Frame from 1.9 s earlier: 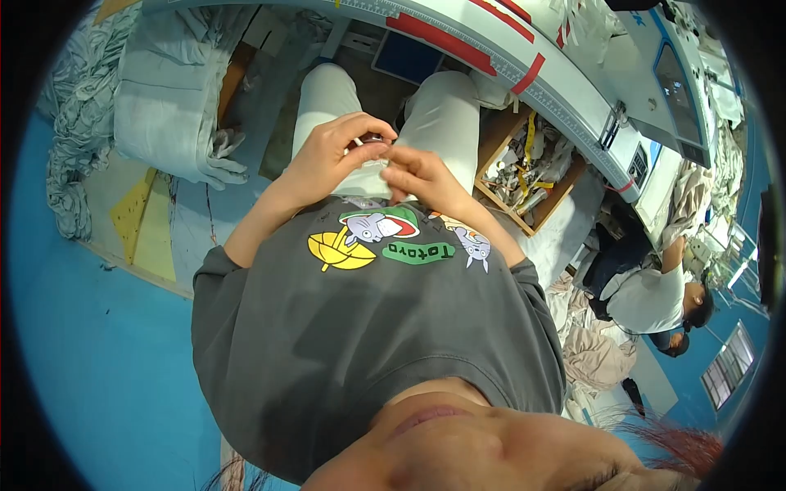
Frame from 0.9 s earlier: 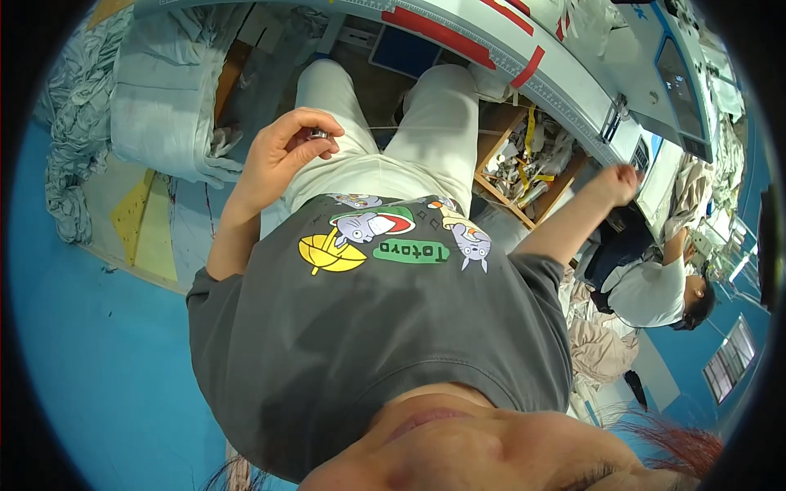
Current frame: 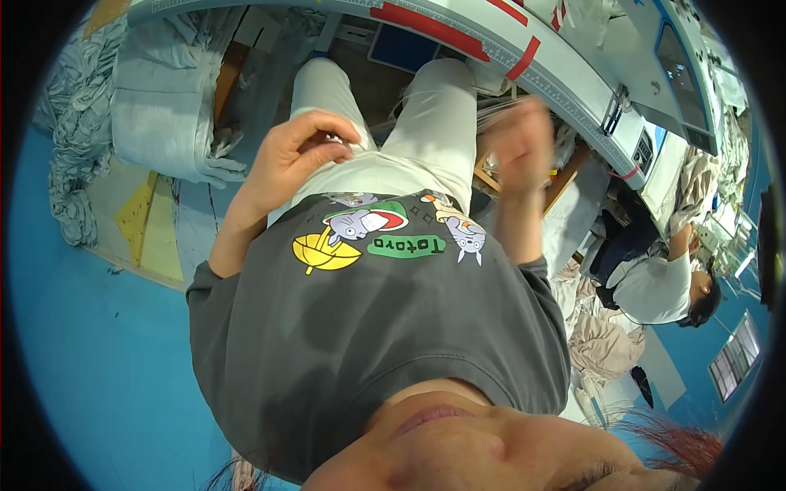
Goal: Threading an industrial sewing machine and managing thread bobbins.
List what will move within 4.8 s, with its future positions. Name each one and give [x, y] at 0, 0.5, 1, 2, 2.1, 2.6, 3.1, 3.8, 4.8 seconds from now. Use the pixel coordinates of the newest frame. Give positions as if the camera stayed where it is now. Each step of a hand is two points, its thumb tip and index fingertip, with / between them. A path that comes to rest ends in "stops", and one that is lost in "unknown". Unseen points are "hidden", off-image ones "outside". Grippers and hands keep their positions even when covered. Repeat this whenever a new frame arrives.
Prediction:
metal bobbin case: [332, 139] [306, 133] [317, 113] [344, 99] [333, 92] [329, 107] [325, 116] [348, 122] [361, 121]
loose white thread: [454, 115] [510, 109] [552, 125] [515, 105] [497, 101] [485, 110] [479, 112] [426, 106] [502, 117]
left hand: [337, 150]/[349, 137] [313, 139]/[323, 128] [328, 120]/[337, 109] [354, 108]/[362, 95] [347, 108]/[354, 96] [342, 119]/[347, 106] [335, 127]/[344, 113] [353, 135]/[364, 123] [367, 130]/[375, 119]
right hand: [522, 116]/[521, 110] [577, 117]/[575, 117] [594, 127]/[588, 111] [586, 111]/[584, 110] [642, 158]/[647, 151] [645, 166]/[655, 165] [612, 132]/[609, 129] [503, 98]/[490, 84] [551, 119]/[542, 103]

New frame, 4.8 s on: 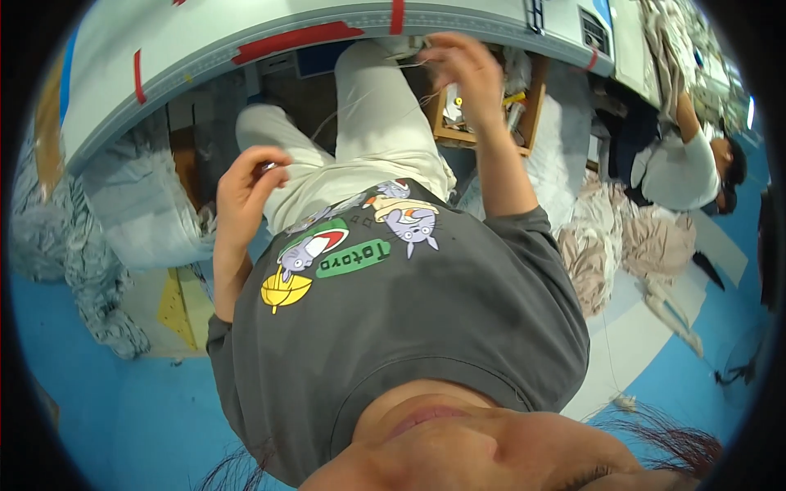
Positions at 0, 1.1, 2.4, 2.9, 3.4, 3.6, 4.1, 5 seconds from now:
metal bobbin case: [269, 166] [213, 181] [237, 181] [234, 182] [253, 183] [268, 175] [244, 179] [269, 169]
loose white thread: [393, 80] [371, 90] [344, 106] [343, 103] [381, 100] [377, 86] [385, 96] [390, 100]
left hand: [278, 169]/[280, 156] [227, 179]/[227, 166] [250, 183]/[250, 170] [250, 189]/[249, 176] [265, 188]/[264, 173] [278, 179]/[277, 164] [261, 182]/[258, 167] [282, 172]/[280, 157]
right hand: [450, 49]/[433, 39] [555, 44]/[560, 46] [495, 28]/[492, 26] [509, 39]/[511, 35] [435, 62]/[426, 54] [449, 38]/[434, 35] [562, 33]/[565, 41] [315, 143]/[295, 146]

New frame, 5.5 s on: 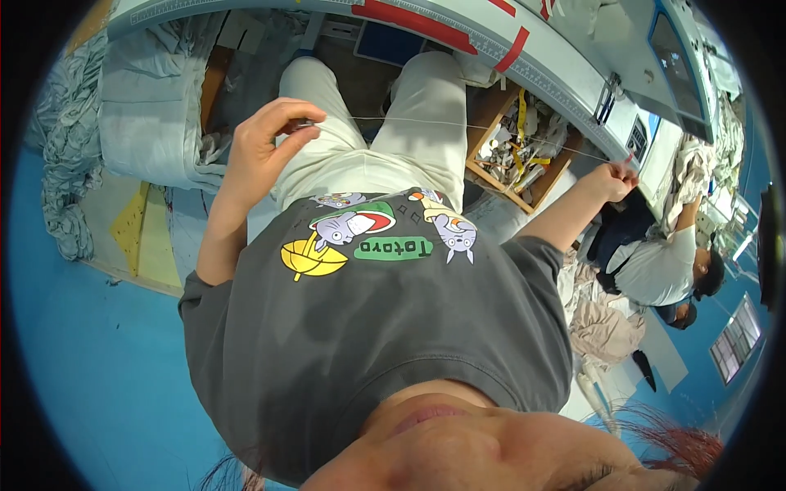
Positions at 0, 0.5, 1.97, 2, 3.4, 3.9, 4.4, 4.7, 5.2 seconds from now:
metal bobbin case: [302, 124] [349, 129] [333, 126] [333, 131] [339, 138] [363, 132] [376, 157] [346, 167] hidden
loose white thread: [473, 126] [448, 149] [494, 122] [486, 116] [599, 135] [398, 165] [420, 165] [480, 133] hidden
left hand: [314, 135]/[320, 117] [355, 136]/[363, 120] [339, 135]/[347, 117] [345, 137]/[353, 119] [346, 145]/[356, 130] [362, 142]/[373, 125] [372, 167]/[383, 156] [340, 173]/[347, 162] [360, 49]/[370, 38]
right hand: [624, 149]/[624, 150] [484, 123]/[476, 123] [597, 116]/[598, 113] [578, 111]/[578, 101] [631, 143]/[631, 140] [405, 148]/[390, 153] [440, 143]/[430, 145] [491, 120]/[485, 116] [515, 73]/[526, 65]

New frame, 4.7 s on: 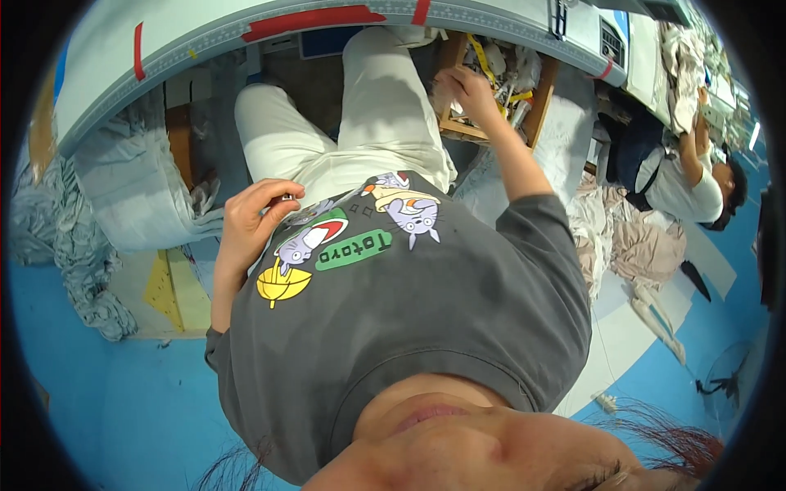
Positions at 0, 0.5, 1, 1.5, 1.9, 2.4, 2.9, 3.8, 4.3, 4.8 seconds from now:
metal bobbin case: [286, 198] hidden hidden hidden outside stops
left hand: [295, 198]/[297, 185] [265, 74]/[272, 58] outside outside outside outside outside [480, 189]/[516, 209] unknown
right hand: [447, 77]/[440, 74] [459, 19]/[468, 6] [520, 50]/[524, 34] unknown

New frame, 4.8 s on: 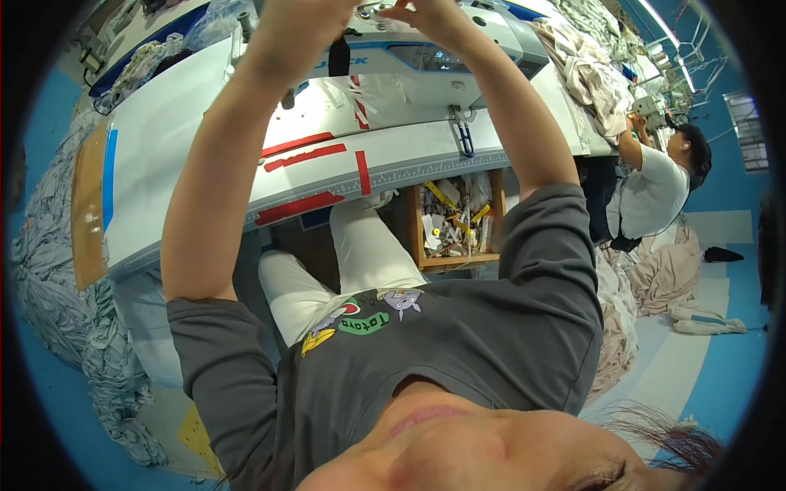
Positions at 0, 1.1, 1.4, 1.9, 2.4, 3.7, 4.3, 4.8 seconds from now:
metal bobbin with white thread: [372, 14] [372, 14] [372, 14] [372, 14] hidden [275, 218] [282, 205] [292, 214]
left hand: [338, 3]/[350, 1] [334, 59]/[349, 38] [336, 51]/[352, 37] [352, 179]/[358, 151] [343, 209]/[344, 174] [332, 310]/[337, 296] [308, 284]/[311, 282] [270, 264]/[273, 262]
right hand: outside [377, 6]/[377, 6] outside [405, 13]/[408, 11] [370, 2]/[380, 6] [293, 220]/[282, 203] [296, 215]/[295, 207] [306, 223]/[303, 214]

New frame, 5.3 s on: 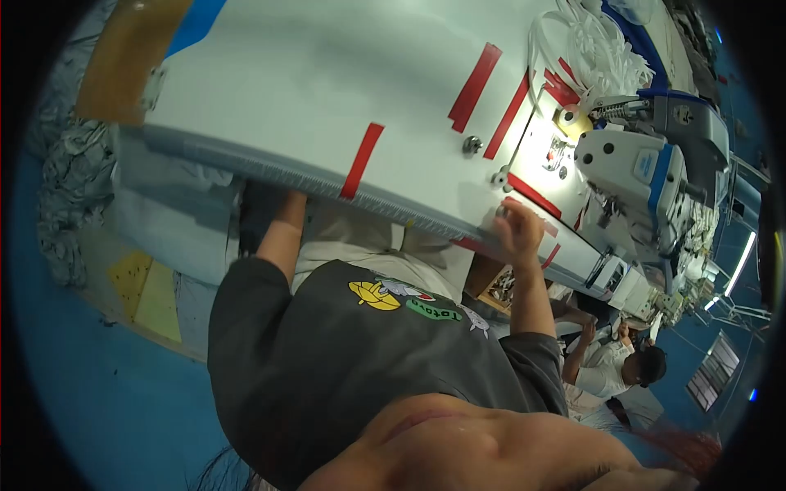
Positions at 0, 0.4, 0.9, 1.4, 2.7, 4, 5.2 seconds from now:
metal bobbin with white thread: [502, 211] [496, 215] [282, 261] [278, 261] [268, 257] hidden hidden
left hand: [284, 168]/[278, 158] [204, 146]/[215, 137] [200, 225]/[192, 215] [219, 205]/[215, 203] [230, 196]/[230, 178] [192, 242]/[180, 235] [206, 249]/[191, 244]
right hand: [498, 216]/[506, 201] [500, 203]/[508, 191] [305, 249]/[297, 231] [292, 260]/[289, 242] [285, 256]/[281, 242] [243, 215]/[228, 211] [233, 207]/[224, 201]

